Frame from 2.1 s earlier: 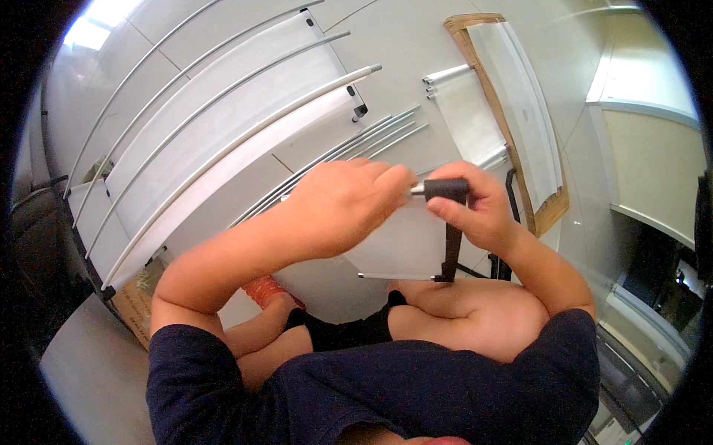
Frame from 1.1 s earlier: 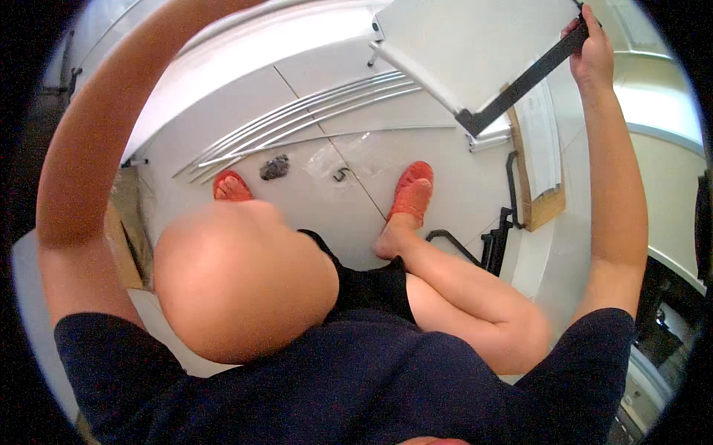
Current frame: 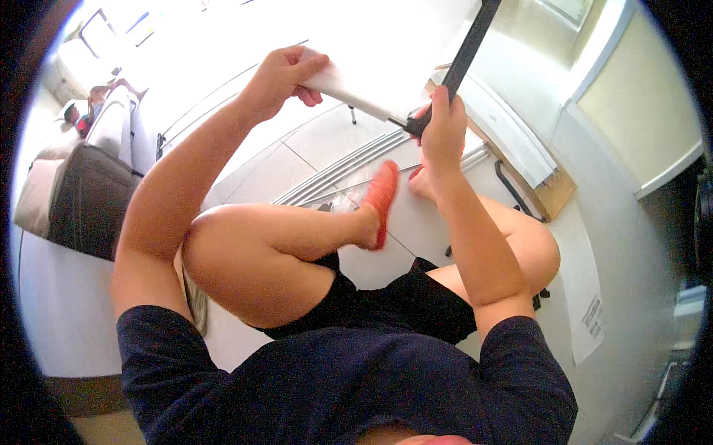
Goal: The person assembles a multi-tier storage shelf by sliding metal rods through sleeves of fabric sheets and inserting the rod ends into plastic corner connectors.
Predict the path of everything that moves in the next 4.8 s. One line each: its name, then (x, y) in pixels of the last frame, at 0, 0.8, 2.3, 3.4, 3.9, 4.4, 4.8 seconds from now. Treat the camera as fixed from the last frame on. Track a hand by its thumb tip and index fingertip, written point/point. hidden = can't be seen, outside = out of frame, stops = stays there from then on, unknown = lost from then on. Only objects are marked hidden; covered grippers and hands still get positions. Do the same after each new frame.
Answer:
small white fabric sheet: (373, 56) (380, 160) (376, 118) (323, 103) (329, 170) (348, 155) (345, 156)
black bracket with two metal rods: (462, 61) (463, 178) (472, 133) (526, 135) (534, 120) (537, 120) (530, 137)
left hand: (326, 58)/(327, 67) (378, 68)/(379, 71) (325, 145)/(325, 150) (268, 74)/(276, 75) (311, 98)/(334, 107) (354, 116)/(358, 112) (344, 121)/(346, 112)
right hand: (441, 87)/(431, 100) (469, 173)/(463, 159) (458, 138)/(459, 131) (515, 133)/(517, 128) (519, 118)/(524, 110) (527, 113)/(526, 107) (525, 127)/(519, 123)

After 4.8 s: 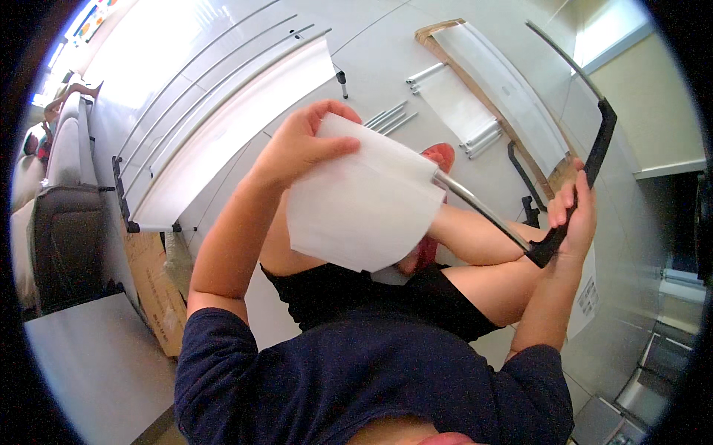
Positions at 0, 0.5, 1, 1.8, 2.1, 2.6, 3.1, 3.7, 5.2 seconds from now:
small white fabric sheet: (362, 198) (355, 184) (359, 168) (352, 143) (362, 152) (367, 175) (343, 160) (378, 155) (363, 171)
black bracket with two metal rods: (585, 184) (588, 183) (562, 172) (579, 153) (579, 160) (574, 166) (582, 169) (463, 141) (456, 172)
left hand: (356, 145)/(356, 125) (339, 154)/(338, 121) (323, 138)/(320, 124) (314, 127)/(311, 104) (325, 154)/(324, 113) (328, 151)/(329, 124) (302, 134)/(310, 118) (343, 121)/(357, 112) (366, 204)/(371, 170)
right hand: (584, 172)/(575, 158) (587, 180)/(576, 164) (557, 181)/(544, 164) (577, 174)/(557, 151) (586, 174)/(563, 152) (582, 180)/(558, 158) (587, 177)/(570, 155) (413, 192)/(440, 155) (420, 181)/(441, 164)

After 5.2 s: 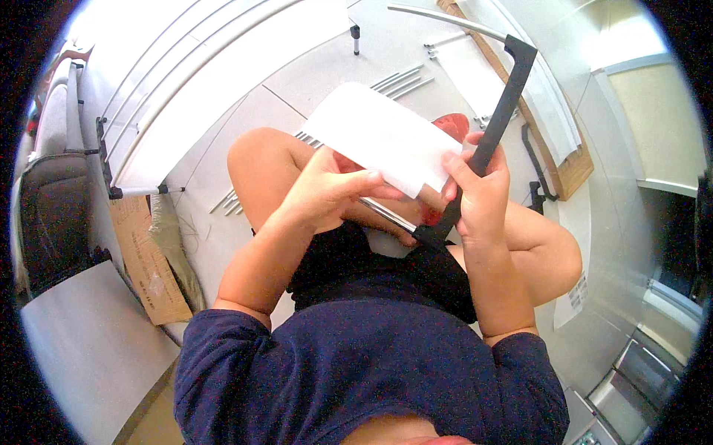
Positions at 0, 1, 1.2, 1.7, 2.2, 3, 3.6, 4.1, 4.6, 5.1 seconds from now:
small white fabric sheet: (381, 136) (374, 143) (359, 130) (360, 125) (355, 124) (342, 96) (354, 97) (359, 97) (353, 94) (367, 103)
black bracket with two metal rods: (486, 150) (531, 150) (578, 181) (579, 191) (575, 188) (553, 195) (553, 200) (551, 204) (524, 200) (547, 197)
left hand: (384, 175)/(390, 135) (384, 162)/(394, 146) (370, 142)/(378, 130) (355, 125)/(367, 121) (356, 125)/(372, 119) (363, 119)/(375, 111) (365, 115)/(380, 112) (367, 113)/(381, 117) (370, 115)/(390, 118) (360, 112)/(385, 113)
right hand: (445, 154)/(469, 138) (512, 144)/(511, 133) (583, 166)/(576, 154) (584, 180)/(576, 165) (576, 178)/(569, 163) (559, 175)/(551, 167) (555, 185)/(552, 174) (552, 192)/(547, 176) (533, 173)/(521, 191) (547, 182)/(541, 172)

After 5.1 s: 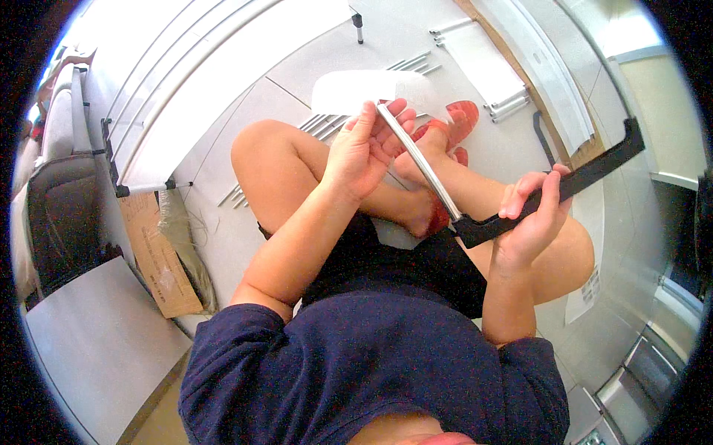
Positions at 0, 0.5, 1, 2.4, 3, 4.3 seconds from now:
small white fabric sheet: (370, 91) (358, 86) (360, 80) (361, 85) (344, 83) (367, 113)
black bracket with two metal rods: (559, 189) (589, 201) (600, 210) (540, 174) (502, 176) (410, 196)
left hand: (362, 101)/(389, 101) (364, 97)/(393, 103) (370, 96)/(399, 108) (384, 111)/(410, 115) (387, 111)/(406, 110) (321, 102)/(373, 119)
right hand: (559, 173)/(553, 162) (569, 194)/(574, 168) (571, 205)/(583, 173) (544, 152)/(534, 160) (502, 156)/(492, 158) (400, 116)/(389, 103)

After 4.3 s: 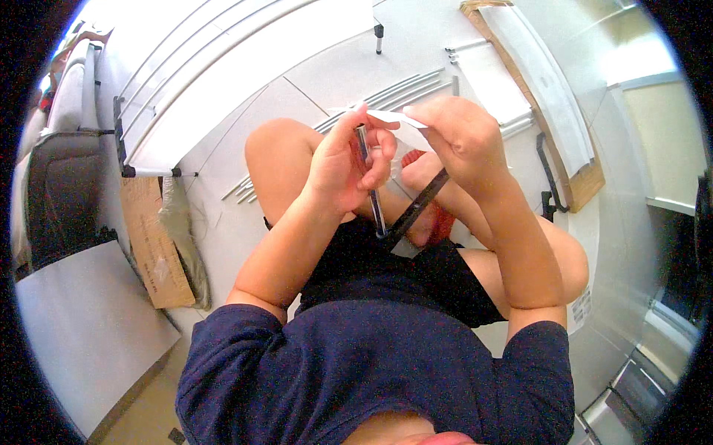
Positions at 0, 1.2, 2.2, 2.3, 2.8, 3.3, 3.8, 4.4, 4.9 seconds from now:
small white fabric sheet: (390, 119) (386, 124) (384, 141) (380, 136) (384, 117) (374, 100) (366, 104) (362, 113) (359, 107)
black bracket with two metal rods: (423, 200) (422, 204) (412, 209) stops
left hand: (347, 104)/(394, 125) (354, 114)/(388, 142) (374, 131)/(384, 161) (374, 130)/(384, 160) (380, 130)/(392, 154) (390, 120)/(396, 138) (398, 125)/(405, 139) (397, 131)/(409, 147) (391, 121)/(399, 137)
right hand: (422, 124)/(412, 111) (411, 136)/(405, 123) (401, 155)/(398, 144) (399, 155)/(398, 145) (405, 154)/(412, 149) (405, 147)/(415, 138) (407, 147)/(416, 139) (410, 150)/(416, 142) (428, 152)/(434, 124)

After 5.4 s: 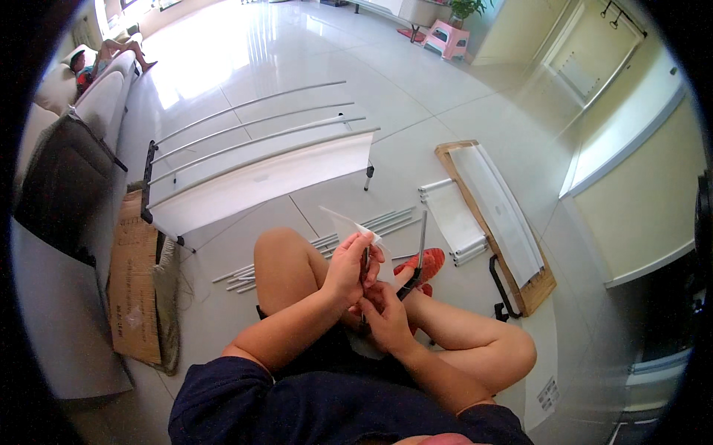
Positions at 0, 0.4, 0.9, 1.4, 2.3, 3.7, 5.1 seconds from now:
small white fabric sheet: (351, 227) (343, 219) (340, 218) (355, 217) (279, 258) (309, 234) (270, 268)
black bracket with two metal rods: (396, 297) (400, 305) (412, 306) (420, 309) (355, 321) (378, 320) (363, 324)
left hand: (368, 233)/(371, 245) (362, 223)/(367, 234) (369, 227)/(372, 241) (374, 245)/(374, 258) (268, 288)/(269, 296) (339, 188)/(349, 164) (300, 239)/(298, 233)
right hand: (363, 301)/(363, 288) (380, 301)/(381, 291) (391, 295)/(392, 282) (389, 295)/(391, 285) (374, 265)/(380, 257) (395, 265)/(394, 253) (378, 260)/(375, 253)

